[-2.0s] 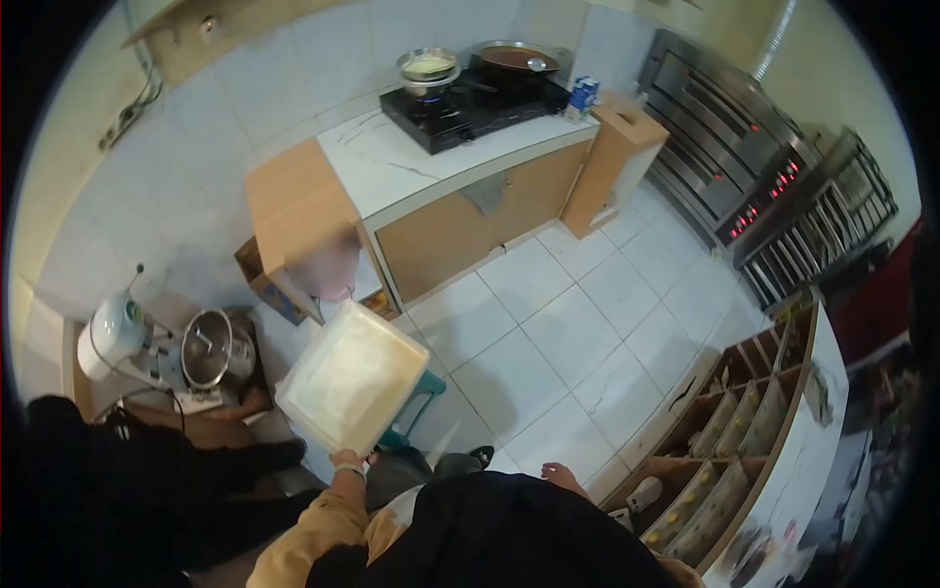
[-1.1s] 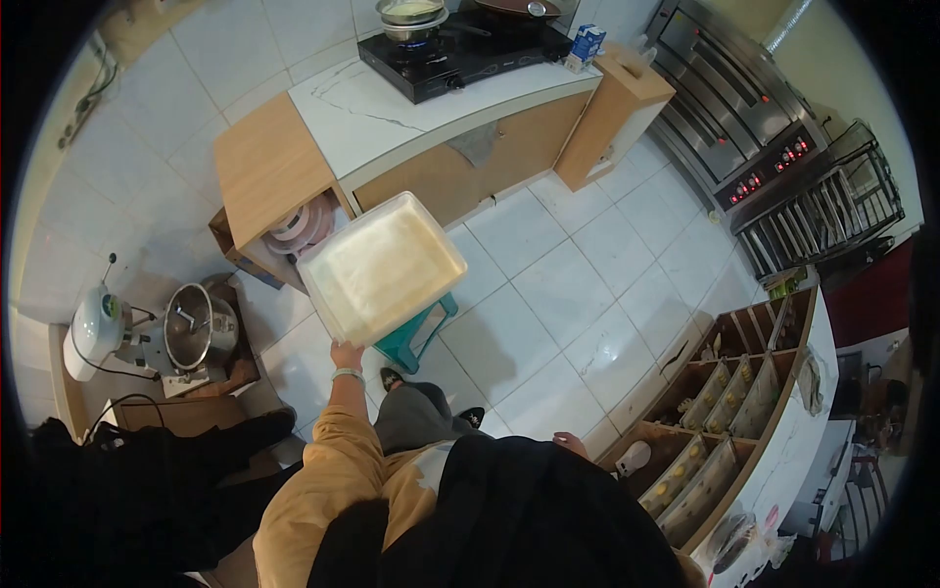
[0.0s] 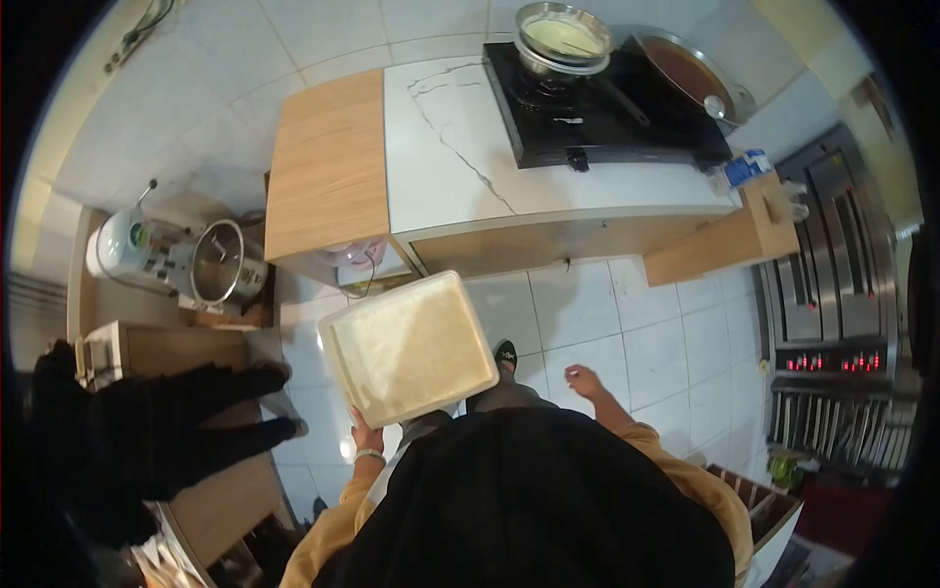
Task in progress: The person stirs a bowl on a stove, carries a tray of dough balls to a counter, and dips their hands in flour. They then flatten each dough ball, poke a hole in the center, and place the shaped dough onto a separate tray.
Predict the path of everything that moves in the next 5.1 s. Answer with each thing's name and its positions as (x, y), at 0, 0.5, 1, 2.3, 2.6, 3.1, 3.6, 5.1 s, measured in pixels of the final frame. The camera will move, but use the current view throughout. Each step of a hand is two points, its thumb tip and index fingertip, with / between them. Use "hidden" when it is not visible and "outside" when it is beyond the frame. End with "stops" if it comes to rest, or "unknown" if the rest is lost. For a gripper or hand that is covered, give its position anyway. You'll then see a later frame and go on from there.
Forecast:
steel bowl of pale cream: (562, 37) (562, 37) (562, 37) (565, 30) (564, 30) (569, 22) (571, 24) (585, 28)
left hand: (355, 402)/(368, 400) (383, 393)/(394, 390) (381, 367)/(386, 379) (425, 432)/(437, 440) (424, 421)/(435, 426) (448, 408)/(437, 416) (437, 408)/(443, 410) (448, 398)/(448, 401)
right hand: (562, 374)/(564, 370) (572, 335)/(574, 335) (623, 72)/(621, 54) (597, 60)/(595, 49) (591, 39)/(590, 33) (582, 9)/(584, 8) (580, 9)/(583, 11) (629, 52)/(631, 44)

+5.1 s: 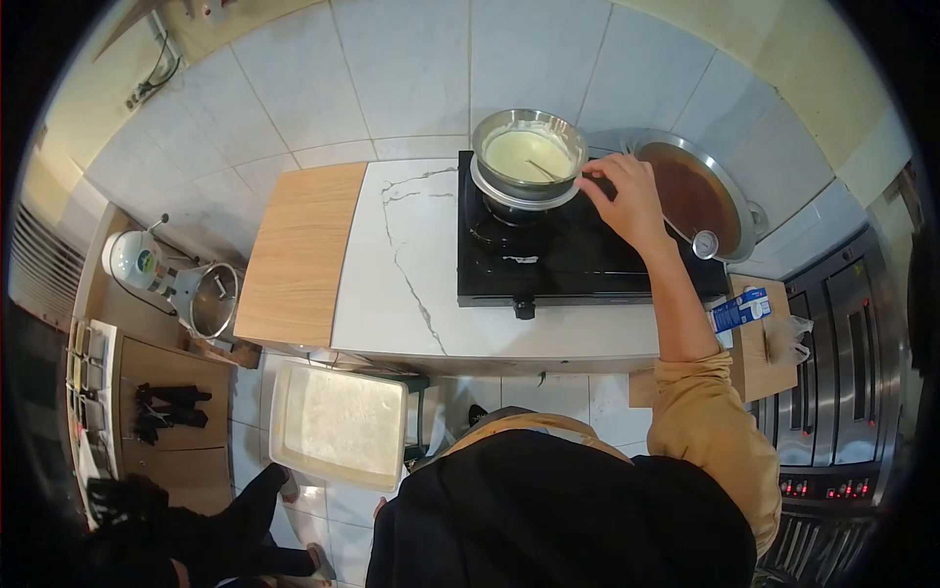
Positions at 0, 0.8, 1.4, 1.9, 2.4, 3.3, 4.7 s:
left hand: (383, 485)/(385, 487) (385, 486)/(387, 487) (388, 486)/(392, 488) (400, 492)/(402, 494) (434, 526)/(432, 530) outside outside
right hand: (583, 182)/(589, 170) (558, 163)/(560, 152) (563, 183)/(560, 178) (456, 386)/(452, 380) (403, 472)/(405, 459) outside outside

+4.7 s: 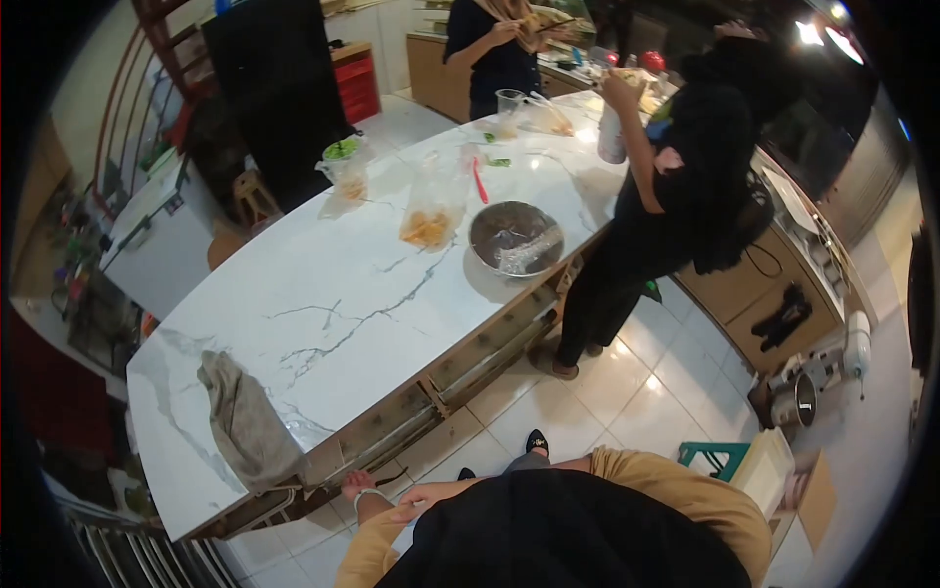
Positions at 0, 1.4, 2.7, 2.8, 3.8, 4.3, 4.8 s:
metal baking tray of dough balls: hidden hidden (534, 395) (539, 397) (718, 482) (788, 447) (798, 443)
left hand: (359, 468)/(361, 467) (466, 489)/(469, 497) (456, 400)/(468, 406) (455, 397)/(468, 403) (648, 437)/(643, 450) (760, 382)/(750, 393) (782, 358)/(767, 376)
right hand: (419, 526)/(413, 516) (537, 403)/(541, 398) (560, 461)/(556, 463) (568, 466)/(563, 468) (699, 581)/(689, 582) (750, 550)/(740, 553) (771, 543)/(765, 544)

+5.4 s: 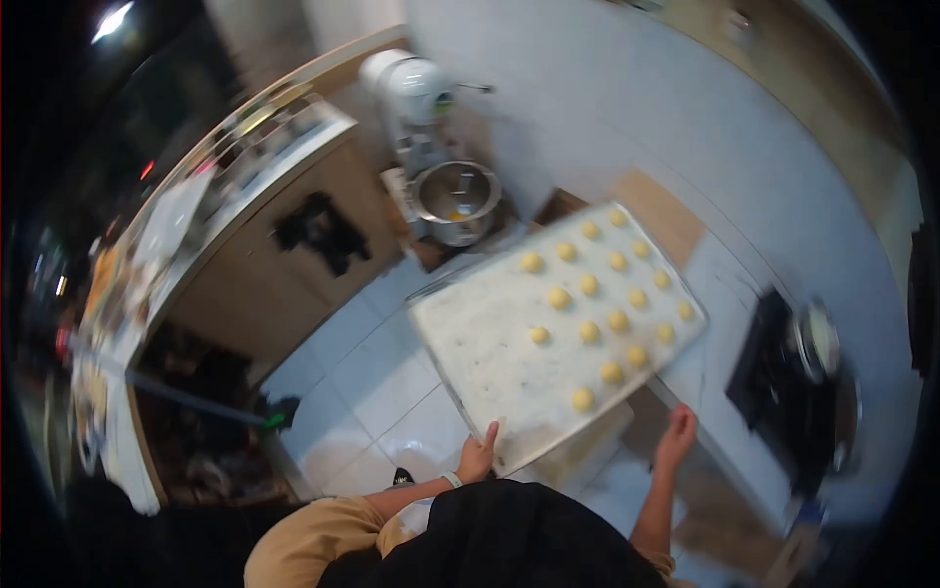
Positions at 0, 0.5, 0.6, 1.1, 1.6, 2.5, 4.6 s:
metal baking tray of dough balls: (558, 335) (591, 312) (597, 309) (659, 312) stops
left hand: (491, 420)/(493, 425) (490, 352)/(488, 358) (498, 346)/(494, 353) (536, 328)/(573, 359) (441, 370)/(519, 384) (214, 416)/(242, 400) (398, 425)/(401, 423)
right hand: (678, 410)/(677, 404) (590, 438)/(572, 441) (596, 436)/(575, 443) (649, 450)/(627, 446) (556, 349)/(551, 326) (243, 394)/(241, 386) (289, 500)/(291, 499)

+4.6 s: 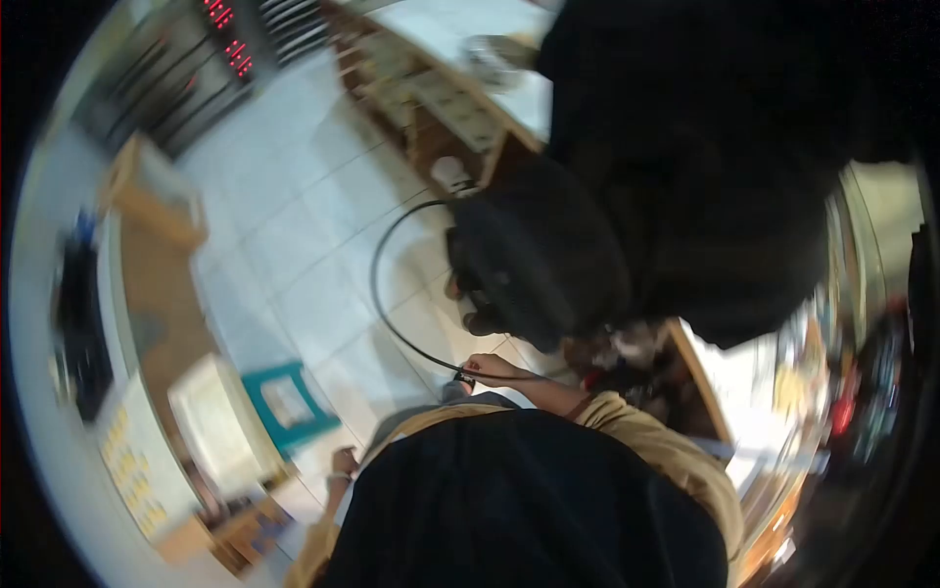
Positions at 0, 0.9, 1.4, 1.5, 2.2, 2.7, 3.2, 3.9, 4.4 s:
left hand: (357, 437)/(357, 438) (366, 464)/(365, 455) (717, 407)/(744, 418) (790, 348)/(827, 370) (638, 366)/(639, 357) (387, 433)/(377, 426) (402, 561)/(400, 561) (351, 505)/(352, 504) (294, 452)/(294, 449)
right hand: (463, 368)/(466, 366) (528, 463)/(524, 464) (609, 447)/(606, 445) (630, 446)/(628, 444) (614, 458)/(611, 456) (562, 451)/(564, 446) (382, 413)/(380, 410) (385, 343)/(387, 343) (448, 442)/(452, 441)

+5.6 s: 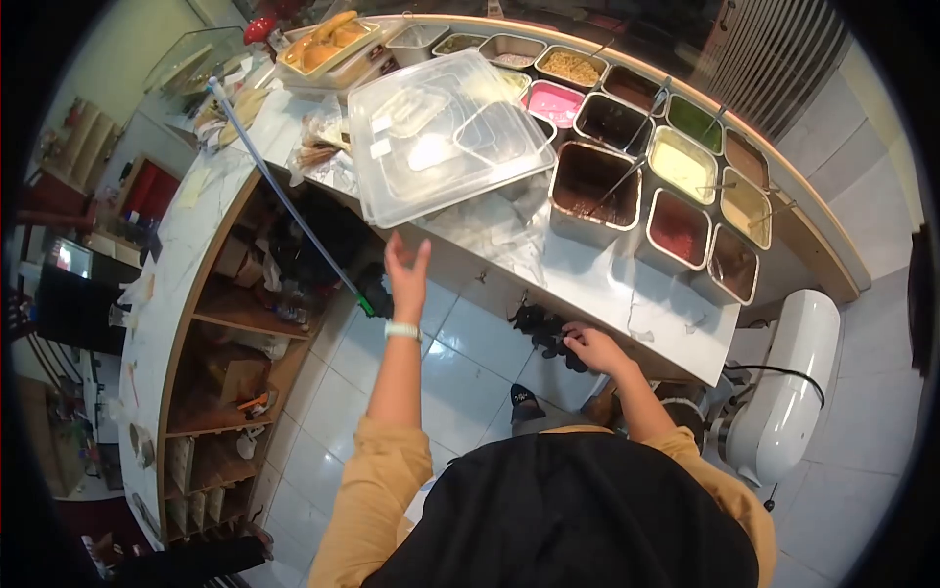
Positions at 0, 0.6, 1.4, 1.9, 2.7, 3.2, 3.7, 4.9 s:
small steel flour container: (419, 198) (434, 230) (413, 499) outside outside outside stops
left hand: (425, 245)/(405, 240) (403, 235)/(409, 236) (422, 517)/(427, 514) outside outside outside outside outside
right hand: (566, 340)/(565, 328) (518, 308)/(511, 291) (390, 475)/(390, 459) outside outside outside outside outside

